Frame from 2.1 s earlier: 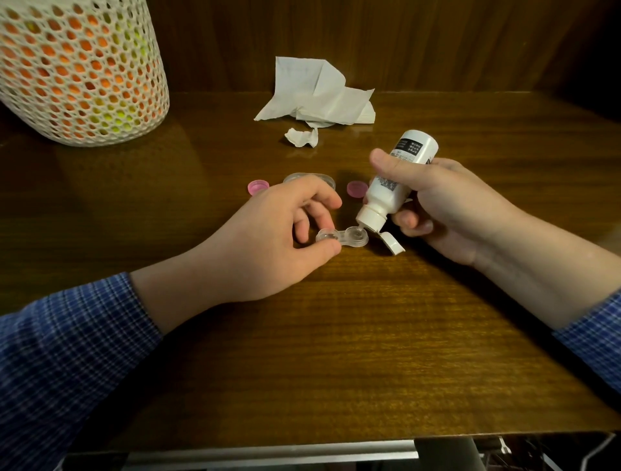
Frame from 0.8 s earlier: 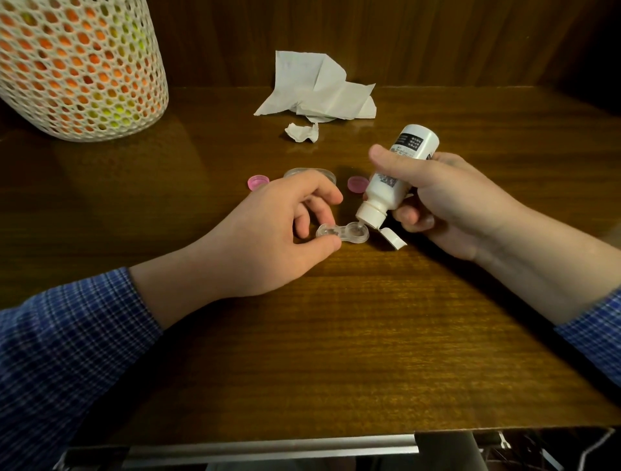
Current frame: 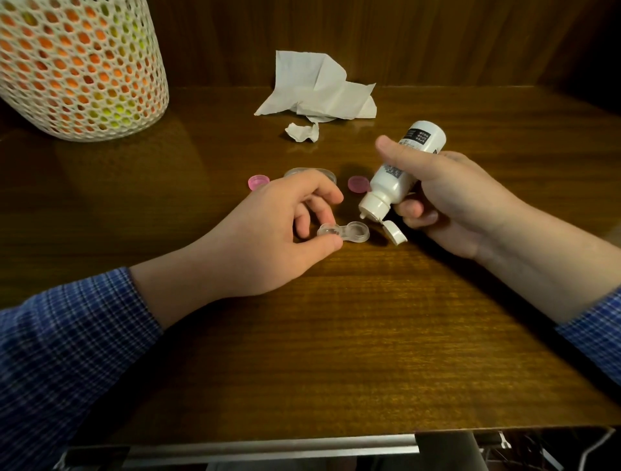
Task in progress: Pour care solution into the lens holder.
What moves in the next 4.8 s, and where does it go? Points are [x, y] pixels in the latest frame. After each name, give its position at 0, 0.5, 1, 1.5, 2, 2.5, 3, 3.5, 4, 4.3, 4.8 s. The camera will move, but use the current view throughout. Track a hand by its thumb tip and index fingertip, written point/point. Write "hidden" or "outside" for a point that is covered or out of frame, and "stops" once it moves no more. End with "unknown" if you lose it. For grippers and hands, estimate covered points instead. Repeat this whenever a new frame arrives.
white care solution bottle: [402, 168] [399, 172] [398, 172] [398, 173] [400, 171] [400, 172] [409, 164] [417, 162] [418, 162] [406, 172] [401, 174]
clear two-well lens holder: [343, 232] [343, 232] [343, 232] [343, 233] [343, 233] [343, 233] [339, 235] [357, 238] [359, 236] [353, 233] [349, 232]
left hand: [342, 240]/[348, 199] [343, 242]/[346, 200] [342, 242]/[347, 200] [342, 242]/[346, 200] [341, 242]/[344, 199] [342, 242]/[345, 199] [361, 266]/[353, 188] [355, 253]/[365, 177] [356, 242]/[357, 171] [350, 239]/[349, 174] [348, 237]/[346, 177]
right hand: [373, 141]/[379, 165] [368, 151]/[375, 171] [367, 151]/[374, 173] [366, 152]/[373, 174] [369, 147]/[378, 171] [368, 146]/[376, 169] [381, 137]/[385, 161] [394, 133]/[396, 158] [393, 133]/[395, 162] [374, 148]/[375, 171] [369, 150]/[374, 174]

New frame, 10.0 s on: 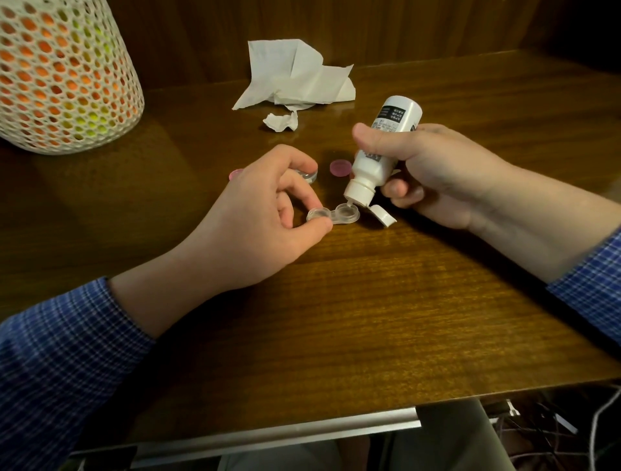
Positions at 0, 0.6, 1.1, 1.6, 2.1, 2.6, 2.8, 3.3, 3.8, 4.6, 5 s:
white care solution bottle: [383, 149] [386, 145] [383, 151] [383, 150] [387, 145] [373, 142] [353, 142] [355, 142] [357, 143] [388, 104] [346, 119]
left hand: [334, 221]/[323, 165] [335, 220]/[324, 166] [335, 220]/[323, 166] [335, 222]/[324, 167] [334, 224]/[324, 168] [336, 225]/[322, 166] [337, 226]/[320, 166] [337, 226]/[319, 162] [335, 226]/[320, 163] [345, 208]/[318, 141] [283, 94]/[254, 88]
right hand: [350, 130]/[358, 149] [353, 122]/[361, 144] [349, 132]/[360, 149] [349, 130]/[361, 147] [357, 118]/[365, 141] [344, 119]/[349, 142] [318, 123]/[333, 145] [320, 123]/[337, 146] [321, 124]/[339, 145] [401, 59]/[369, 99] [360, 102]/[328, 121]

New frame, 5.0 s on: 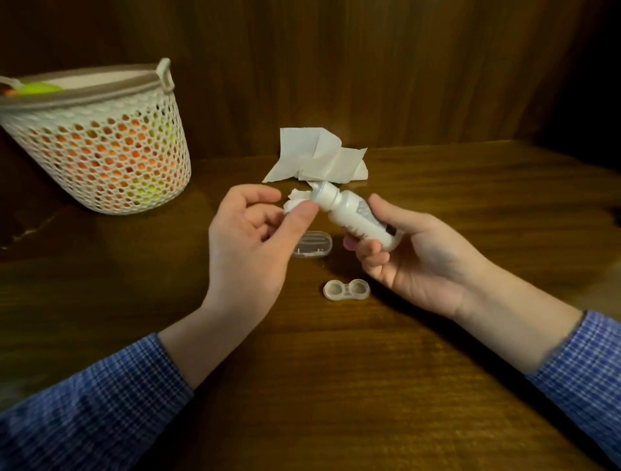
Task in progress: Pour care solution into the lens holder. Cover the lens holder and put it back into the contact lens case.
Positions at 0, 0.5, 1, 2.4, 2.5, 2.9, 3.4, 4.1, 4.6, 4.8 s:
white care solution bottle: [357, 216] [355, 215] [355, 230] [517, 175] stops
pink round cap: [350, 243] [350, 243] [350, 243] [350, 243] [350, 243] [362, 244] [374, 248] [353, 285] stops
left hand: [310, 205]/[286, 190] [287, 195]/[304, 181] [339, 235]/[326, 181] [315, 268]/[332, 235] [324, 298]/[331, 246] [345, 302]/[342, 237] [344, 299]/[343, 240] [346, 297]/[342, 245] stops
right hand: [368, 204]/[343, 212] [364, 202]/[339, 219] [359, 222]/[343, 246] [365, 247]/[369, 217] [347, 246]/[352, 214] [356, 247]/[345, 236] [376, 259]/[372, 243] [359, 297]/[354, 285] [359, 296]/[351, 285] [354, 299]/[350, 289]

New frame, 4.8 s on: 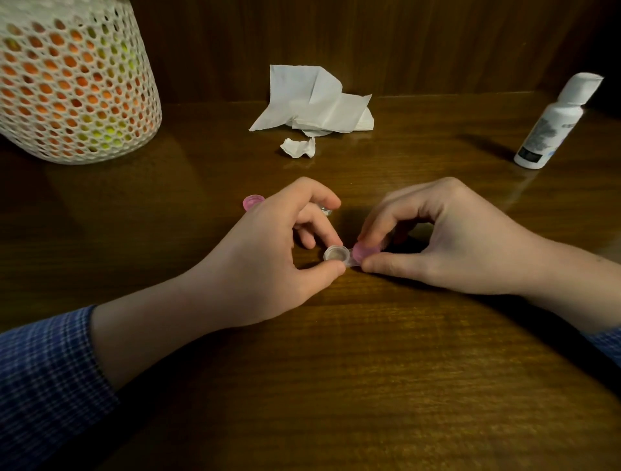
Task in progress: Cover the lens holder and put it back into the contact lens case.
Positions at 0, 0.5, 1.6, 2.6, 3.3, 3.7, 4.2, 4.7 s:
clear two-well lens holder: [350, 256] [349, 256] [349, 257] [349, 257] [348, 257] [349, 258] [348, 255] [327, 264]
pink round cap: [365, 252] [363, 251] [364, 253] [363, 253] [364, 254] [364, 255] [358, 243] [322, 249]
left hand: [353, 265]/[349, 204] [350, 265]/[345, 204] [350, 265]/[347, 204] [347, 268]/[340, 213] [347, 266]/[339, 210] [345, 267]/[339, 211] [349, 288]/[345, 196] [315, 266]/[324, 207]
right hand: [364, 268]/[358, 256] [361, 268]/[368, 256] [358, 278]/[343, 247] [346, 273]/[360, 264] [353, 271]/[340, 249] [352, 268]/[344, 255] [361, 257]/[339, 220] [337, 297]/[316, 211]

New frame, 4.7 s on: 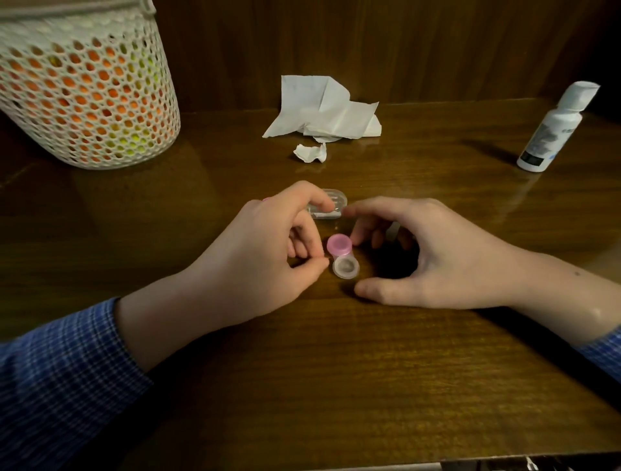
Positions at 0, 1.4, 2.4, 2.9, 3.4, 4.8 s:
clear two-well lens holder: [343, 258] [281, 263] stops
pink round cap: [339, 245] [268, 261] [268, 261] [269, 262] [269, 262] [276, 262]
pink round cap: hidden [275, 208] [296, 256] [297, 259] stops
left hand: [331, 262]/[339, 207] [258, 274]/[280, 240] [278, 275]/[290, 260] stops
right hand: [354, 289]/[332, 211] [267, 208]/[249, 204] [298, 269]/[298, 261] [296, 272]/[291, 257] [301, 271]/[298, 270] [299, 271]/[300, 270]

